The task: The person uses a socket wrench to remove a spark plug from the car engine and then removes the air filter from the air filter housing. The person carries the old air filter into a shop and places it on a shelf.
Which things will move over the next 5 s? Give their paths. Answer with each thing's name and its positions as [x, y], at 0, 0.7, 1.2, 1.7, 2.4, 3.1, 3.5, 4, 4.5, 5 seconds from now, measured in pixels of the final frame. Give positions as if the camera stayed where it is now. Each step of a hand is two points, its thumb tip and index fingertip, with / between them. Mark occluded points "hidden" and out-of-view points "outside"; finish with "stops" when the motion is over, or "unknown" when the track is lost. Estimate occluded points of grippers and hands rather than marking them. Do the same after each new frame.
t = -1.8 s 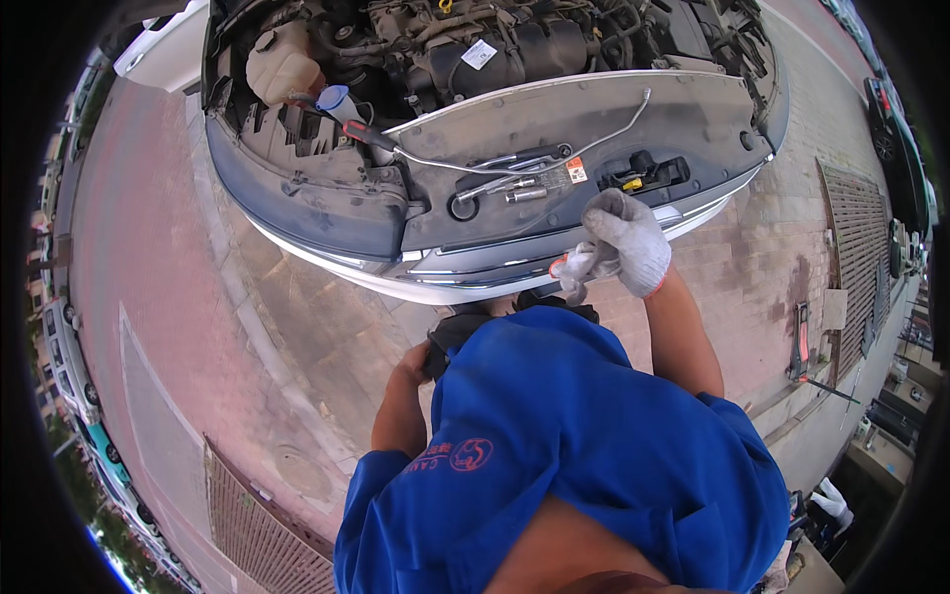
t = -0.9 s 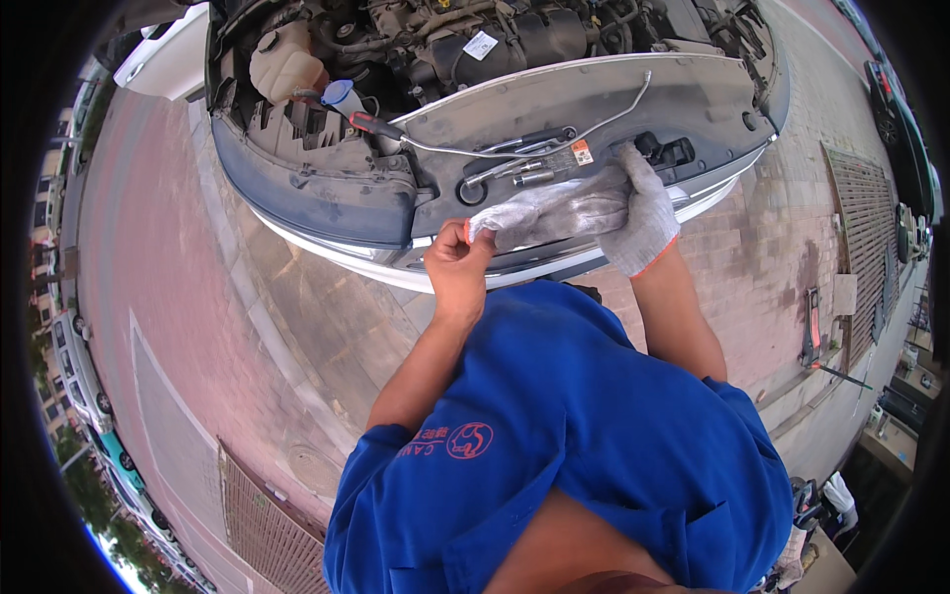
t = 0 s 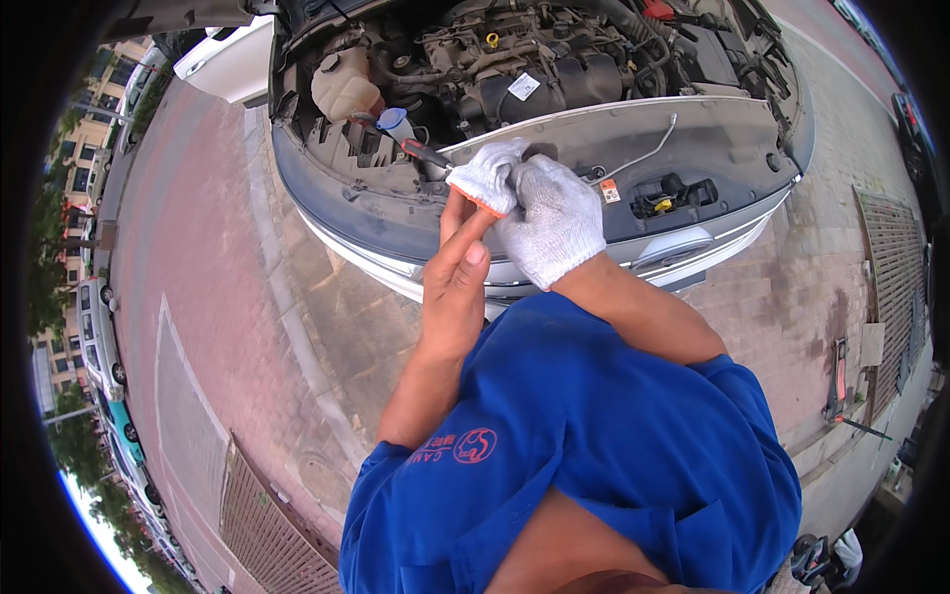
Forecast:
ratchet wrench with dark handle: [569, 184] [569, 184] [569, 184] [569, 184] [569, 184] [580, 152] [588, 131] [538, 170] [559, 166] [559, 166]
left hand: [486, 245]/[489, 189] [445, 135]/[452, 110] [375, 85]/[461, 91] [403, 107]/[433, 70] [463, 154]/[439, 136] [512, 219]/[502, 207] [501, 220]/[495, 210] [555, 237]/[556, 217] [558, 239]/[552, 215] [551, 250]/[547, 239]
right hand: [495, 206]/[509, 182] [477, 202]/[485, 196] [456, 233]/[463, 224] [445, 293]/[452, 284] [476, 300]/[484, 288] [565, 177]/[566, 173] [593, 158]/[587, 153] [561, 174]/[559, 165] [586, 221]/[576, 207] [565, 210]/[565, 208]

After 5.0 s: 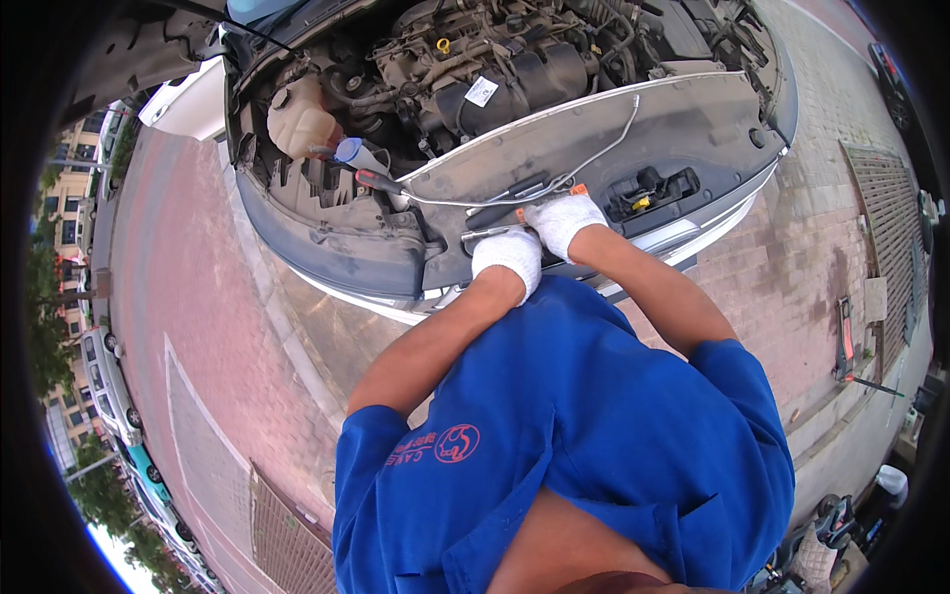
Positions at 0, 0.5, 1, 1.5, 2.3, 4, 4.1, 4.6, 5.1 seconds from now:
long chrome extension bar: [488, 232] [580, 218] [545, 246] [526, 270] [504, 209] outside outside outside hidden
deep chrome spark plug socket: hidden [461, 251] [453, 242] [458, 226] [465, 228] [441, 7] [432, 13] hidden hidden
short chrome socket adapter: hidden [482, 242] [460, 217] [456, 203] hidden hidden hidden hidden hidden
left hand: [527, 266]/[523, 254] [491, 263]/[499, 236] [447, 205]/[475, 215] [443, 183]/[474, 201] [470, 203]/[490, 200] [448, 19]/[446, 17] [446, 19]/[442, 20] [454, 32]/[455, 31] [414, 40]/[412, 37]
right hand: [537, 223]/[538, 219] [549, 251]/[545, 245] [520, 260]/[524, 234] [503, 274]/[486, 257] [485, 211]/[477, 187] outside outside outside [447, 6]/outside

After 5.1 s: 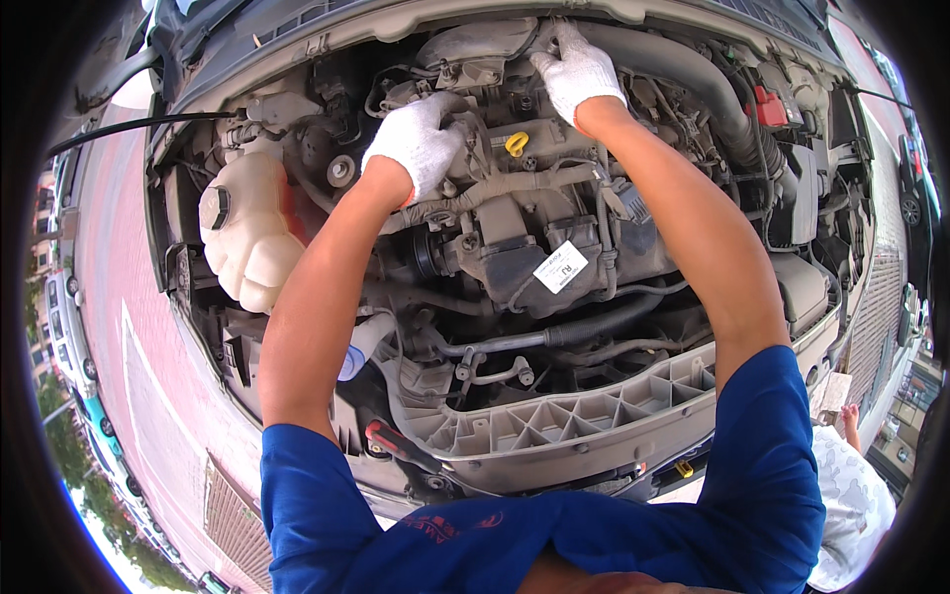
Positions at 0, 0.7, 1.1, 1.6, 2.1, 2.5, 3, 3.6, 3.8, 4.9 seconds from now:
ratchet wrench with dark handle: [589, 485] [589, 485] [589, 485] [589, 485] [582, 499] [589, 523] [677, 307] [591, 56] [585, 55] [589, 65]
left hand: [463, 124]/[457, 106] [441, 168]/[435, 143] [419, 430]/[409, 387] [531, 489]/[510, 474] [537, 507]/[527, 490] [551, 527]/[535, 502] [592, 350]/[576, 313] [548, 42]/[551, 33] [548, 29]/[554, 34] [528, 37]/[539, 30]
right hand: [536, 56]/[555, 38] [519, 68]/[524, 52] [612, 196]/[628, 156] [622, 479]/[638, 457] [619, 465]/[635, 441] [624, 497]/[636, 469] [649, 324]/[644, 302] [594, 67]/[597, 58] [587, 63]/[589, 54] [616, 105]/[613, 92]

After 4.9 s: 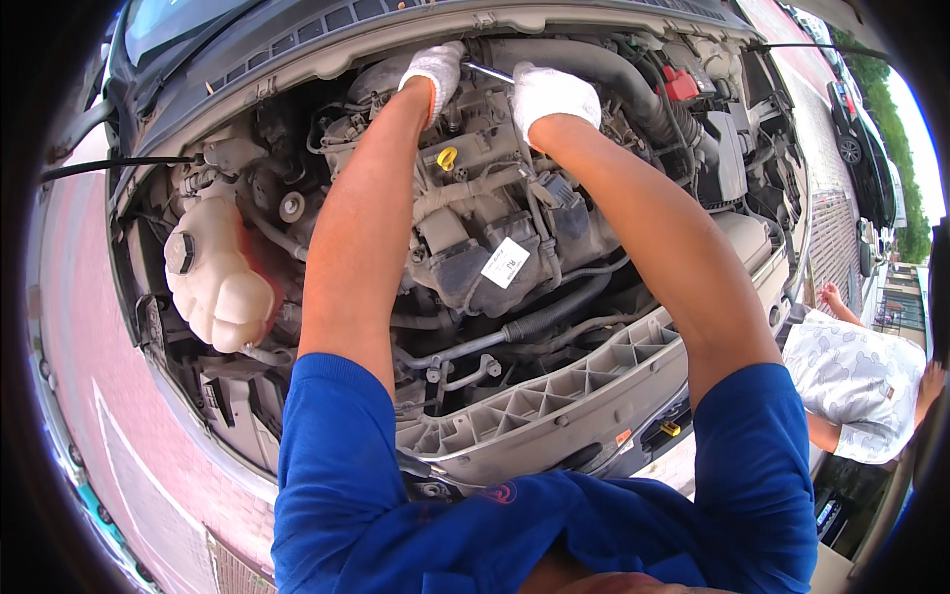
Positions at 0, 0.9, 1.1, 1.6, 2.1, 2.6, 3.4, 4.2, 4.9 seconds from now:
ratchet wrench with dark handle: [505, 77] hidden hidden hidden [493, 88] [472, 104] [493, 83] [485, 106] [491, 105]
left hand: [447, 61]/[457, 53] [439, 53]/[438, 54] [449, 49]/[452, 52] [445, 54]/[445, 51] [434, 60]/[435, 55] [441, 61]/[442, 55] [453, 73]/[453, 67] [464, 66]/[467, 64] [461, 60]/[463, 66]
right hand: [532, 108]/[528, 97] [525, 84]/[536, 81] [561, 68]/[563, 69] [561, 74]/[565, 70] [521, 108]/[518, 102] [486, 128]/[493, 109] [523, 104]/[524, 93] [506, 105]/[509, 98] [491, 103]/[493, 91]

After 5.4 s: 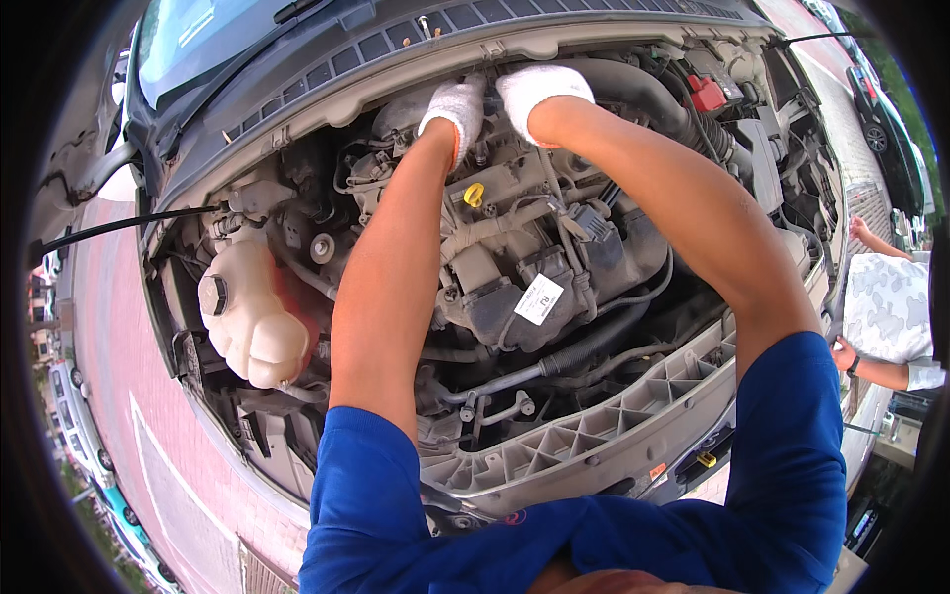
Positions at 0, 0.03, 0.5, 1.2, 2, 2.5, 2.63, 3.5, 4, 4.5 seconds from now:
ratchet wrench with dark handle: hidden hidden hidden [487, 103] [487, 102] [486, 100] [481, 97] [491, 108] [509, 115] [508, 37]
left hand: [476, 95]/[486, 83] [480, 90]/[489, 84] [481, 75]/[487, 84] [469, 86]/[491, 91] [495, 134]/[483, 126] [497, 129]/[487, 119] [499, 128]/[489, 119] [491, 136]/[490, 122] [495, 141]/[497, 130] [495, 139]/[490, 138]
right hand: [537, 118]/[531, 114] [529, 125]/[524, 119] [536, 128]/[528, 122] [526, 125]/[516, 123] [525, 124]/[515, 119] [526, 118]/[519, 114] [524, 115]/[515, 111] [473, 112]/[493, 117] [486, 96]/[494, 117] [483, 65]/[490, 46]

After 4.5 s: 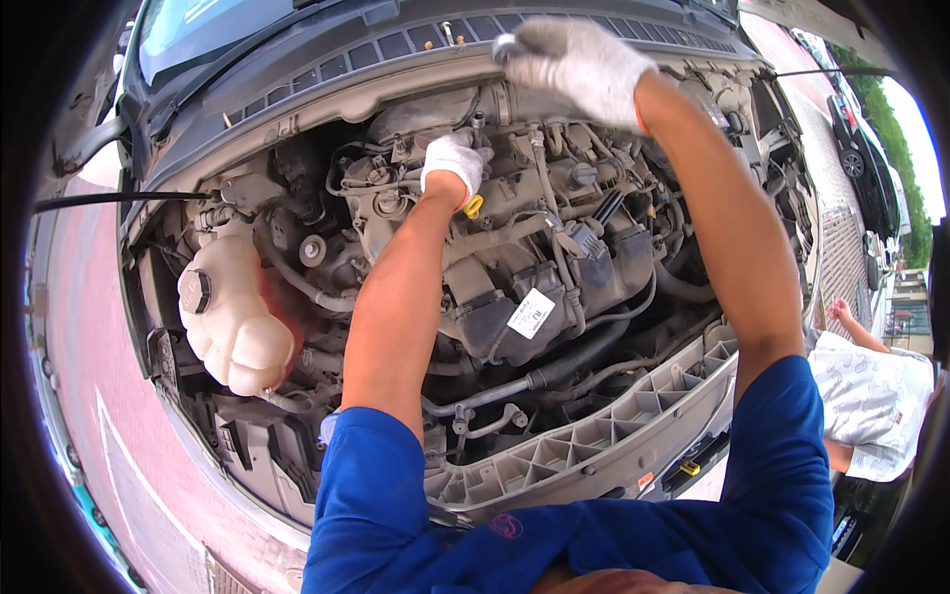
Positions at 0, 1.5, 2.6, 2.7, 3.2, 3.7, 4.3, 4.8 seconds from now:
left hand: [490, 154]/[484, 152] [490, 140]/[480, 135] [490, 136]/[475, 131] [493, 136]/[476, 131] [495, 141]/[481, 131] [492, 143]/[478, 137] [490, 139]/[470, 130] [491, 141]/[479, 131]
right hand: [502, 78]/[505, 60] [472, 112]/[472, 106] [492, 121]/[481, 115] [493, 120]/[480, 115] [489, 121]/[477, 113] [478, 118]/[471, 110] [481, 123]/[480, 113] [479, 123]/[470, 114]

